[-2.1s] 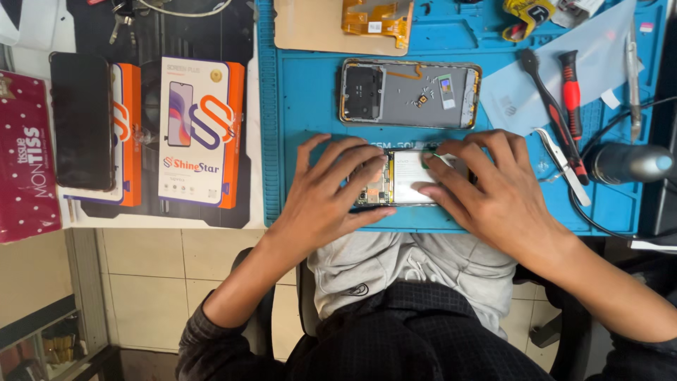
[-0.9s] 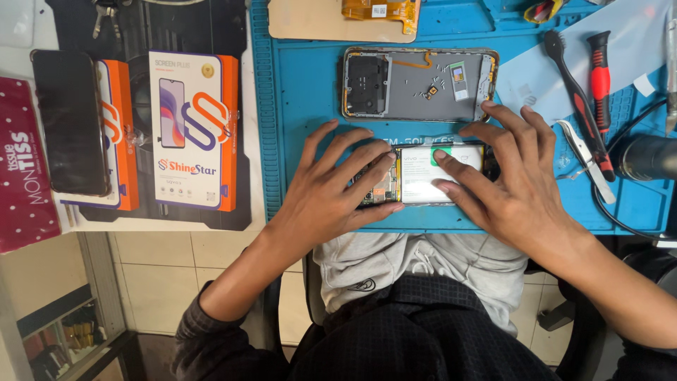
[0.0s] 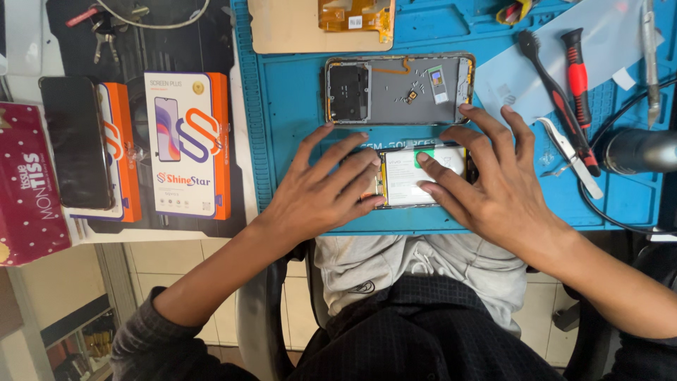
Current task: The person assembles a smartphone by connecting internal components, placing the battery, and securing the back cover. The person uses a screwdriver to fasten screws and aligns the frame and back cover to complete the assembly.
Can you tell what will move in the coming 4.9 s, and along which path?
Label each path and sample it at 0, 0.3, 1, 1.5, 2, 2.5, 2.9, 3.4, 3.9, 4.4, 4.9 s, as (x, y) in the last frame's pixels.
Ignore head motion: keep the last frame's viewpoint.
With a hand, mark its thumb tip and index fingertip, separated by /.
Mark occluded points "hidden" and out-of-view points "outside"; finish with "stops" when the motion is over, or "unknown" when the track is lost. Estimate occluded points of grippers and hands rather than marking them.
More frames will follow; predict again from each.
left hand: (381, 198)/(368, 169) (382, 202)/(372, 164) (377, 196)/(367, 180) (363, 182)/(380, 168) (392, 222)/(376, 173) (390, 212)/(383, 164) (387, 214)/(373, 171) (376, 197)/(367, 173) (385, 201)/(373, 174) (381, 187)/(383, 171) (387, 193)/(383, 171)
right hand: (424, 190)/(426, 163) (425, 190)/(425, 164) (425, 191)/(426, 164) (428, 192)/(429, 166) (429, 193)/(430, 165) (431, 190)/(430, 162) (430, 189)/(430, 162) (431, 190)/(430, 162) (431, 188)/(431, 161) (434, 192)/(434, 166) (428, 200)/(442, 168)

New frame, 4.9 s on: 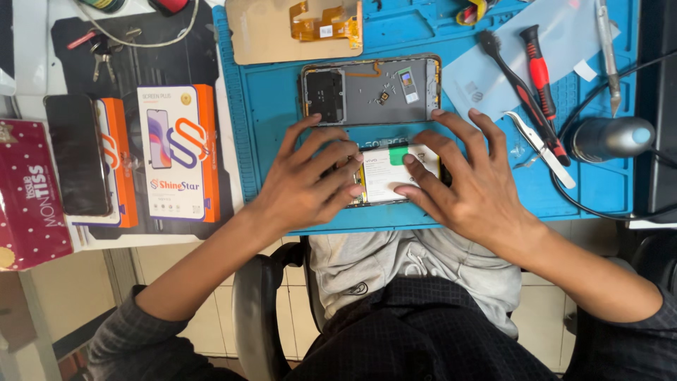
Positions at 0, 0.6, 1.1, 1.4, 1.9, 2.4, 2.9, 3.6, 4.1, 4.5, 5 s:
left hand: (359, 189)/(354, 167) (382, 222)/(374, 186) (378, 206)/(373, 188) (380, 201)/(365, 165) (345, 229)/(343, 195) (346, 219)/(341, 192) (347, 219)/(342, 195) (346, 221)/(345, 195) stops
right hand: (399, 193)/(409, 162) (417, 215)/(414, 191) (425, 197)/(416, 185) (418, 219)/(409, 183) (381, 245)/(388, 218) (383, 239)/(393, 211) (383, 237)/(391, 211) stops

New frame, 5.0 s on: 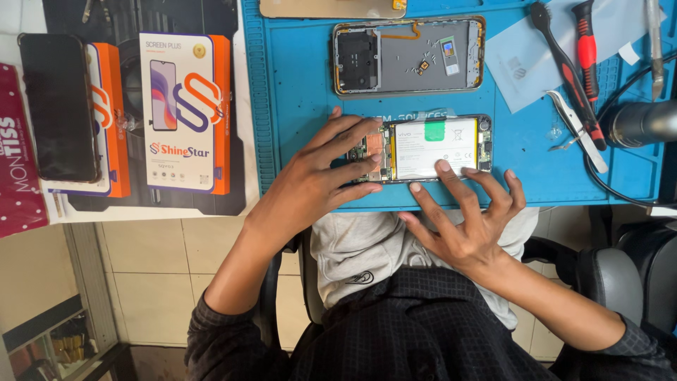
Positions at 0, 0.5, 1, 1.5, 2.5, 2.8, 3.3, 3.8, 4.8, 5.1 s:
left hand: (376, 192)/(377, 164) (376, 192)/(378, 164) (379, 193)/(378, 162) (376, 194)/(375, 161) (377, 195)/(379, 161) (377, 196)/(379, 158) (377, 193)/(380, 156) (384, 77)/(388, 56) (363, 161)/(363, 145) (356, 147)/(360, 132)
right hand: (402, 214)/(417, 188) (404, 214)/(416, 188) (401, 215)/(415, 187) (403, 213)/(416, 187) (404, 215)/(417, 187) (404, 214)/(415, 188) (411, 228)/(425, 199) (509, 131)/(518, 112) (404, 132)/(380, 128) (388, 131)/(381, 129)

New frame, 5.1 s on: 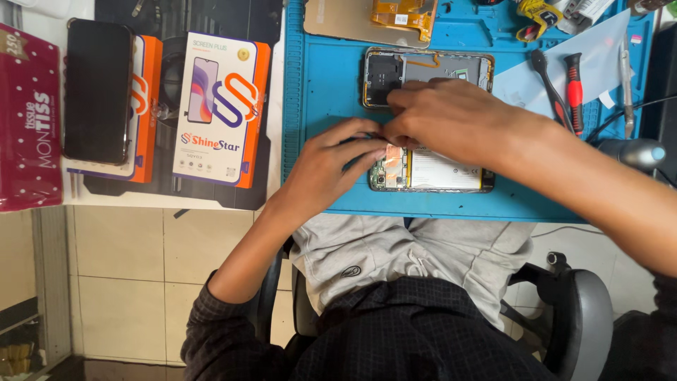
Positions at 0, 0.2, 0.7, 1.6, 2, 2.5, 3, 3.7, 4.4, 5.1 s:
small black camera module: hidden hidden hidden (442, 89) (440, 89) hidden hidden (387, 141) (472, 173) (483, 212)
left hand: (380, 155)/(384, 143) (378, 150)/(380, 140) (381, 157)/(382, 142) (383, 146)/(384, 138) (380, 144)/(381, 135) (367, 162)/(368, 116) (370, 162)/(370, 113) (380, 165)/(385, 116) (468, 183)/(473, 169) (472, 216)/(482, 200)
right hand: (408, 145)/(401, 142) (416, 142)/(415, 144) (426, 140)/(406, 142) (458, 92)/(445, 81) (459, 87)/(445, 83) (400, 160)/(373, 155) (404, 159)/(368, 154) (407, 155)/(399, 137) (482, 180)/(480, 164) (494, 217)/(494, 209)

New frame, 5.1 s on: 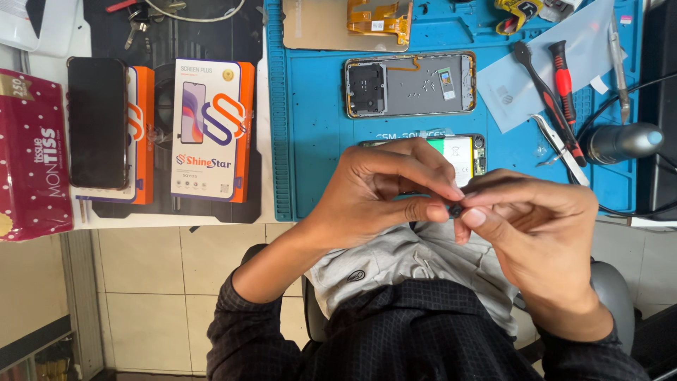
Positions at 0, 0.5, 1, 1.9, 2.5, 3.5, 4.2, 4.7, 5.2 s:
small black camera module: (455, 210) (455, 211) (455, 214) (456, 235) (438, 239) hidden (370, 164) stops
left hand: (441, 215)/(447, 198) (442, 219)/(446, 202) (440, 222)/(442, 207) (440, 242)/(441, 226) (420, 248)/(421, 229) (336, 163)/(343, 145) (354, 188)/(357, 166) (355, 191)/(362, 165) (358, 190)/(363, 164)
right hand: (469, 214)/(468, 205) (468, 217)/(467, 209) (470, 218)/(465, 207) (471, 231)/(454, 224) (457, 239)/(435, 249) (395, 177)/(386, 163) (405, 177)/(382, 151) (406, 175)/(383, 161) (405, 173)/(375, 161)

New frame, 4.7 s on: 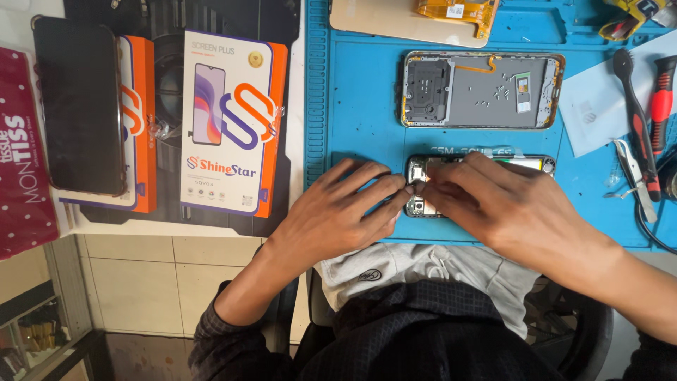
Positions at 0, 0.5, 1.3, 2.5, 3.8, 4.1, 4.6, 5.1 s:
left hand: (391, 214)/(404, 188) (395, 213)/(405, 186) (397, 212)/(401, 186) (402, 210)/(403, 192) (405, 214)/(409, 194) (402, 216)/(407, 192) (401, 215)/(408, 192) (413, 227)/(408, 151)
right hand: (454, 204)/(429, 186) (452, 199)/(420, 184) (457, 197)/(426, 190) (575, 184)/(531, 174) (477, 191)/(452, 172) (472, 182)/(445, 168) (465, 184)/(448, 169) (470, 174)/(443, 170)

